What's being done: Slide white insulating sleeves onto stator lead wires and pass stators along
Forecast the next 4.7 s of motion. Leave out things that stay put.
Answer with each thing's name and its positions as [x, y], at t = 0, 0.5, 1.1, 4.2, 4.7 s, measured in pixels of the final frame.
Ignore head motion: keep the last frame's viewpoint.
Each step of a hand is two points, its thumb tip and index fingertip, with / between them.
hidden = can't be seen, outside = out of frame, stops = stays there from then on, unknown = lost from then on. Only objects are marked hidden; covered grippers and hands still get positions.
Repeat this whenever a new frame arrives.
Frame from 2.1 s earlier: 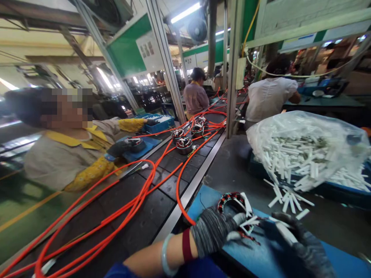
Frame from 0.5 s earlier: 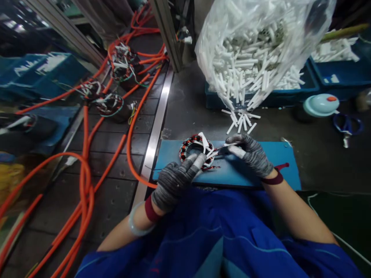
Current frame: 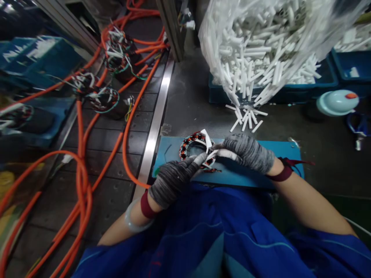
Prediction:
copper-wound stator with orange cable: [196, 151] [207, 158] [208, 169] [59, 232] [59, 232]
copper-wound stator with orange cable: [108, 103] [108, 103] [108, 103] [84, 131] [147, 141]
white insulating sleeve: [213, 154] [222, 147] [225, 145] hidden hidden
left hand: [196, 168]/[203, 155] [209, 170]/[210, 154] [223, 160]/[223, 157] [96, 142]/[77, 124] unknown
right hand: [218, 152]/[212, 149] [244, 132]/[239, 124] [255, 131]/[254, 128] [243, 169]/[239, 162] [241, 171]/[235, 161]

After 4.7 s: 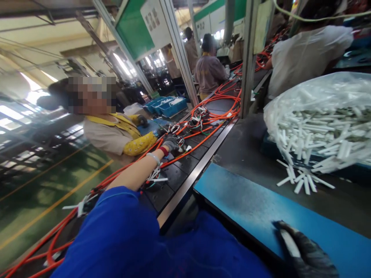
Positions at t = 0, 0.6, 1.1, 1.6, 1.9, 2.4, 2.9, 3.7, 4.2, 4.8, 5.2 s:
copper-wound stator with orange cable: [210, 163] [258, 194] [260, 193] [253, 195] [254, 202] [255, 202] [255, 203] [253, 202] [256, 204] [252, 197] [257, 186]
right hand: [286, 241]/[280, 222] [288, 236]/[281, 226] [257, 205]/[264, 199] [269, 190]/[271, 191] [288, 204]/[299, 225] [280, 206]/[287, 215] [268, 190]/[278, 205] [257, 192]/[257, 199] [262, 203]/[257, 194] [262, 214]/[268, 204] [282, 179]/[280, 178]

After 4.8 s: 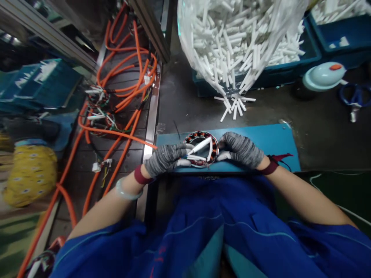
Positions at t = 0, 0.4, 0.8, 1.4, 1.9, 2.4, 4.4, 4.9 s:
copper-wound stator with orange cable: [202, 149] [201, 137] [202, 138] [202, 138] [202, 138] [202, 137] [203, 139] [204, 140]
white insulating sleeve: hidden [223, 116] [233, 142] [231, 142] [220, 152] [224, 133] hidden hidden
left hand: [189, 160]/[193, 152] [209, 157]/[210, 144] [209, 160]/[215, 144] [209, 158]/[211, 142] [207, 157]/[209, 143] [198, 156]/[198, 147] [203, 155]/[207, 145] unknown
right hand: [216, 156]/[218, 144] [222, 115]/[221, 115] [232, 143]/[230, 138] [229, 144]/[225, 138] [221, 153]/[217, 148] [222, 136]/[218, 129] unknown

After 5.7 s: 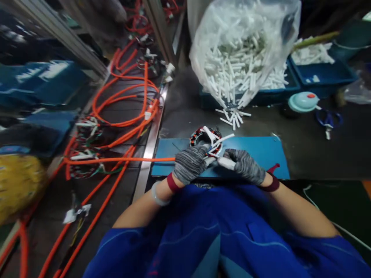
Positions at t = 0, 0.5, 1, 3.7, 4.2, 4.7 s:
right hand: [217, 159]/[223, 165] [227, 161]/[224, 153] [227, 151]/[233, 170] unknown

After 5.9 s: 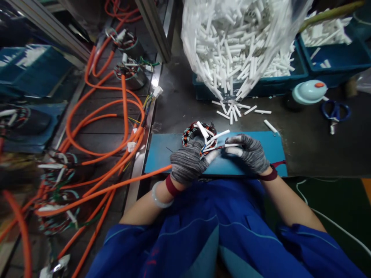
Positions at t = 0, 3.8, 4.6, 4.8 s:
copper-wound stator with orange cable: [199, 139] [199, 145] [209, 150] [204, 149]
copper-wound stator with orange cable and connectors: [133, 76] [201, 140] [210, 147] [206, 146]
left hand: [213, 152]/[200, 147] [197, 167]/[199, 145] [177, 157]/[169, 154] [175, 142]/[170, 137]
right hand: [226, 150]/[226, 143] [234, 157]/[230, 152] [219, 139]/[211, 139] [221, 144]/[213, 139]

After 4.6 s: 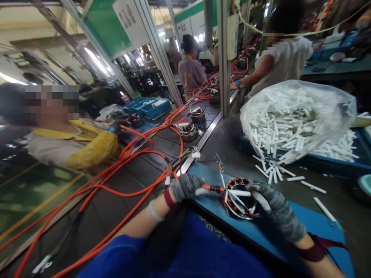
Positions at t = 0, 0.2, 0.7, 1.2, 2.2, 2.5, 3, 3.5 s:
copper-wound stator with orange cable: [241, 198] [236, 195] [238, 190] [237, 193] [238, 197] [235, 191] [232, 187] [231, 188]
copper-wound stator with orange cable and connectors: [241, 198] [236, 195] [238, 190] [237, 193] [238, 197] [235, 191] [232, 187] [231, 188]
thick white insulating sleeve: [324, 208] [324, 208] [324, 208] [324, 208] [324, 208] [324, 208] [310, 205] hidden
left hand: [209, 190]/[203, 184] [213, 176]/[210, 170] [239, 198]/[240, 186] [231, 193]/[232, 196] [239, 214]/[243, 189] [230, 201]/[237, 183] [226, 208]/[233, 192] [228, 201]/[234, 193]
right hand: [254, 192]/[245, 188] [255, 197]/[247, 188] [254, 207]/[245, 192] [241, 199]/[235, 191] [256, 210]/[256, 202] [259, 202]/[262, 198] [308, 204]/[313, 204] [281, 175]/[286, 176]

